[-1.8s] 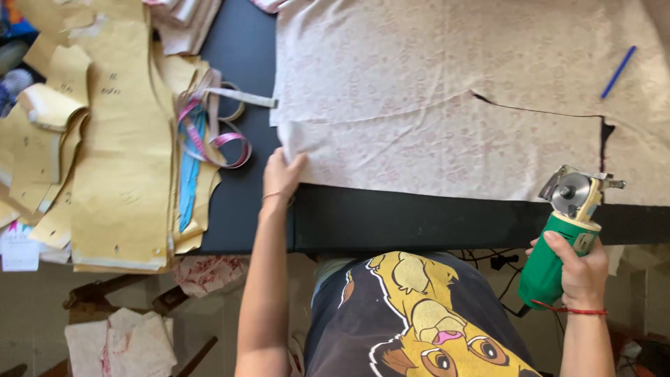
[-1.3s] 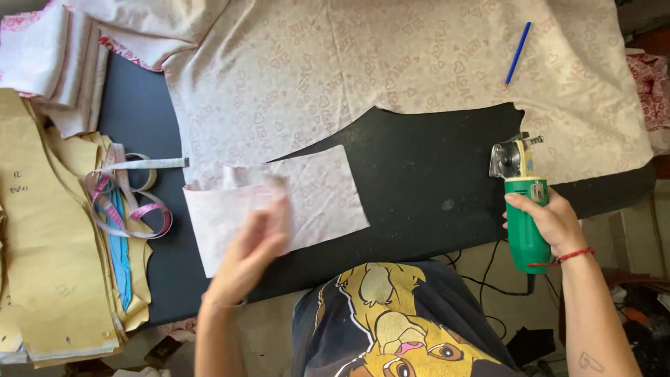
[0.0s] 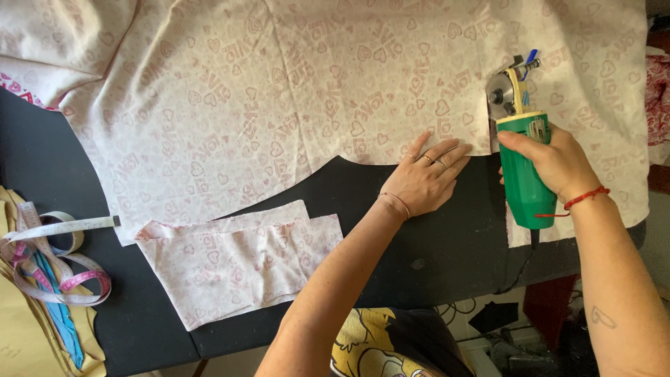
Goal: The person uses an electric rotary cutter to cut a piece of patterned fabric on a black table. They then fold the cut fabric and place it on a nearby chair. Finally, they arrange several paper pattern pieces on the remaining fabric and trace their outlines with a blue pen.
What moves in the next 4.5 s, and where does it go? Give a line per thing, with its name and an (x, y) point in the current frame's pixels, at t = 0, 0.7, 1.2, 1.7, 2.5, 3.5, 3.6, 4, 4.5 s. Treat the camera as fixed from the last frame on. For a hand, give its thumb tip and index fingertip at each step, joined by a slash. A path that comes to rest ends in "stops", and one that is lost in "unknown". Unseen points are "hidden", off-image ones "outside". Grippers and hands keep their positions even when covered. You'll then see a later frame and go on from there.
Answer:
green electric rotary cutter: (521, 152) (515, 79) (555, 45) (546, 8) outside (411, 3) (401, 4) (364, 9) (315, 23)
left hand: (457, 175)/(470, 156) (452, 173)/(467, 154) (448, 176)/(467, 154) (447, 173)/(464, 151) (451, 178)/(465, 150) (449, 180)/(463, 152) (450, 182)/(463, 152) (445, 180)/(466, 151) (316, 161)/(328, 150)
right hand: (500, 137)/(505, 143) (488, 64)/(494, 82) (538, 65)/(538, 45) (548, 41)/outside (500, 30)/outside (420, 30)/(396, 3) (409, 31)/(392, 10) (374, 39)/(362, 17) (325, 48)/(326, 31)

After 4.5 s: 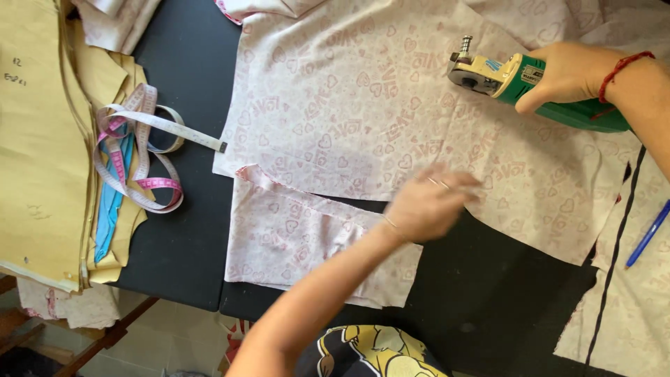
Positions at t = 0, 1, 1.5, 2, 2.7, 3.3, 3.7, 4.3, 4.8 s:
green electric rotary cutter: (526, 84) (448, 53) (399, 34) (342, 17) (297, 5) (283, 3) (283, 20) (651, 317) outside
left hand: (458, 200)/(476, 197) (296, 79)/(299, 63) (288, 74)/(294, 65) (277, 69)/(284, 67) (268, 68)/(276, 65) (262, 68)/(274, 64) (286, 78)/(289, 69) (391, 219)/(407, 214) (558, 281)/(577, 268)
right hand: (525, 110)/(524, 94) (446, 79)/(444, 61) (397, 62)/(399, 44) (340, 44)/(346, 31) (294, 36)/(304, 16) (281, 35)/(291, 5) (283, 54)/(280, 9) (623, 324)/(653, 287) outside

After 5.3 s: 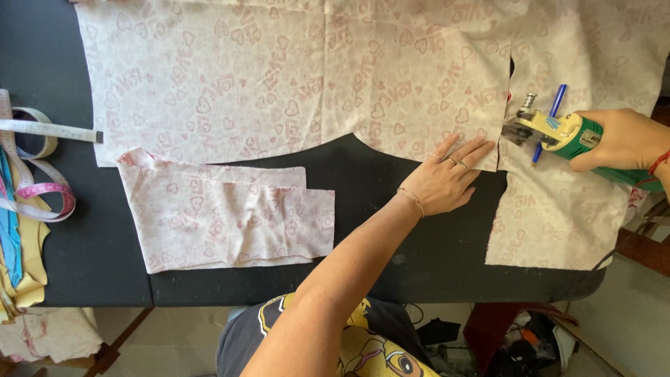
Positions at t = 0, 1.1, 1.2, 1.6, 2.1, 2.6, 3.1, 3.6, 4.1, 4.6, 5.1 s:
green electric rotary cutter: (576, 138) (531, 120) (524, 120) (491, 122) (454, 121) (428, 125) (388, 130) (366, 131) (348, 133) (326, 137) (298, 147)
pink patterned cut fabric panel: (225, 215) (225, 215) (225, 215) (225, 215) (225, 215) (225, 215) (225, 215) (225, 215) (191, 228) (121, 251) (121, 251)
curved wedge-shaped fabric scrap: hidden hidden hidden hidden (421, 157) (428, 164) (434, 182) (394, 198) stops
left hand: (475, 188)/(478, 165) (476, 183)/(481, 164) (479, 182)/(481, 164) (483, 181)/(487, 165) (479, 194)/(491, 171) (470, 216)/(477, 208) (473, 236)/(483, 228) (303, 193)/(309, 197) (232, 205)/(219, 216) (227, 197)/(218, 175) (222, 198)/(214, 178)
right hand: (572, 167)/(564, 132) (529, 153)/(514, 110) (524, 155)/(510, 115) (492, 150)/(485, 128) (457, 149)/(443, 125) (430, 154)/(419, 131) (395, 160)/(383, 133) (372, 161)/(362, 136) (352, 163)/(343, 135) (329, 168)/(326, 143) (300, 176)/(296, 148)

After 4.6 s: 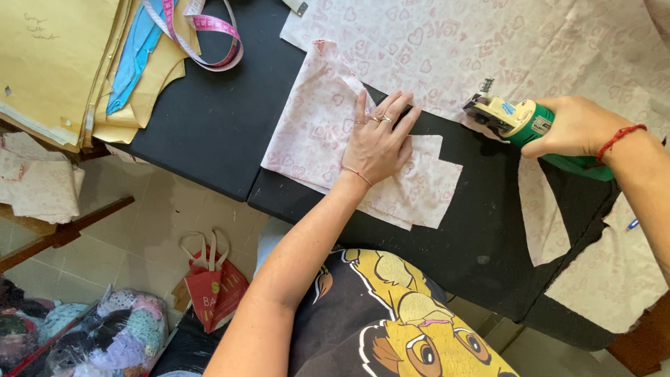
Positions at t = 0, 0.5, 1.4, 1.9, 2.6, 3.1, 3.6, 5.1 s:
green electric rotary cutter: (536, 126) (513, 122) (479, 182) (472, 153) (457, 95) (416, 48) (371, 11) (301, 25)
thin fabric scrap strip: hidden (428, 122) (428, 122) (428, 122) (428, 122) (428, 122) (321, 56) outside
left hand: (408, 134)/(420, 110) (407, 133)/(417, 111) (404, 132)/(414, 99) (405, 128)/(416, 102) (407, 132)/(413, 106) (411, 138)/(415, 108) (317, 86)/(316, 74) (248, 14)/(258, 4)
right hand: (528, 154)/(519, 130) (507, 148)/(495, 121) (462, 192)/(467, 189) (455, 161)/(466, 156) (443, 113)/(456, 105) (407, 74)/(418, 66) (363, 43)/(378, 36) outside/(318, 32)

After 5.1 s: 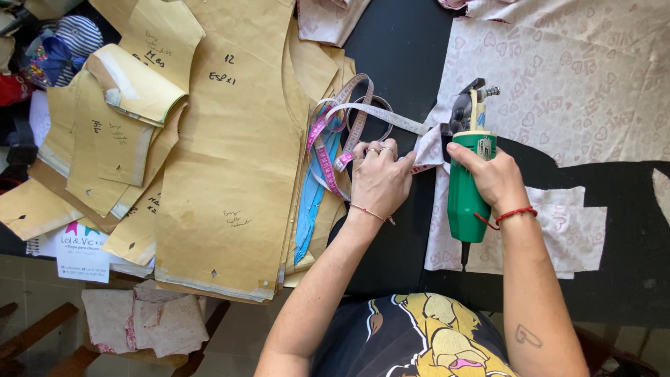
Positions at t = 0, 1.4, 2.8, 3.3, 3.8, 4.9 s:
green electric rotary cutter: (471, 168) (485, 90) outside outside outside outside
pink patterned cut fabric panel: (534, 230) (534, 230) (534, 230) (534, 230) (534, 230) outside
curved wedge-shaped fabric scrap: (662, 194) hidden (533, 206) (249, 341) hidden hidden
thin fabric scrap strip: (427, 149) (430, 170) (612, 313) outside hidden hidden
left hand: (407, 165)/(413, 156) (407, 195)/(417, 193) (616, 310)/(594, 300) (241, 365)/(235, 369) (276, 291)/(272, 282) (525, 233)/(536, 216)
right hand: (442, 145)/(465, 159) (446, 62)/(475, 74) (669, 275)/outside unknown

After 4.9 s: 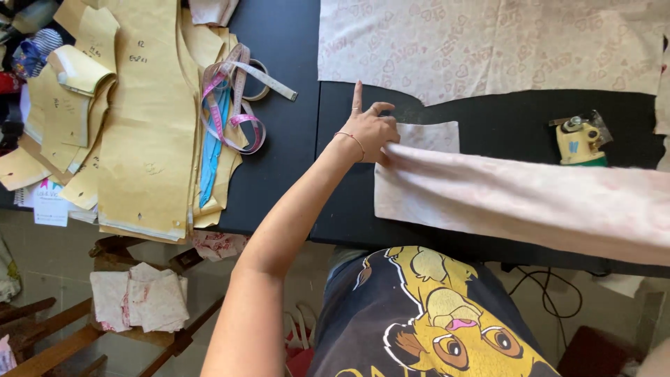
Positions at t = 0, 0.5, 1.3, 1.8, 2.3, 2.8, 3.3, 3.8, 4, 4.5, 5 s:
pink patterned cut fabric panel: (523, 201) outside (531, 33) (506, 50) (467, 113) (428, 171) (433, 176) (480, 160) (477, 155) (412, 119) (345, 163)
pink patterned cut fabric panel: (492, 47) (492, 47) (492, 47) (489, 75) (457, 130) (419, 178) (426, 182) (469, 167) (469, 162) (414, 124) (346, 168)
blue pen: hidden outside outside outside outside outside outside outside (601, 119) (534, 167) (416, 163)
left hand: (385, 160)/(396, 145) outside (341, 32)/(355, 34) (354, 47)/(322, 43) (256, 130)/(250, 120) (410, 181)/(400, 147) (469, 162)/(459, 136) (460, 157)/(455, 148) (445, 161)/(433, 146) (374, 173)/(369, 154) (273, 129)/(273, 112)

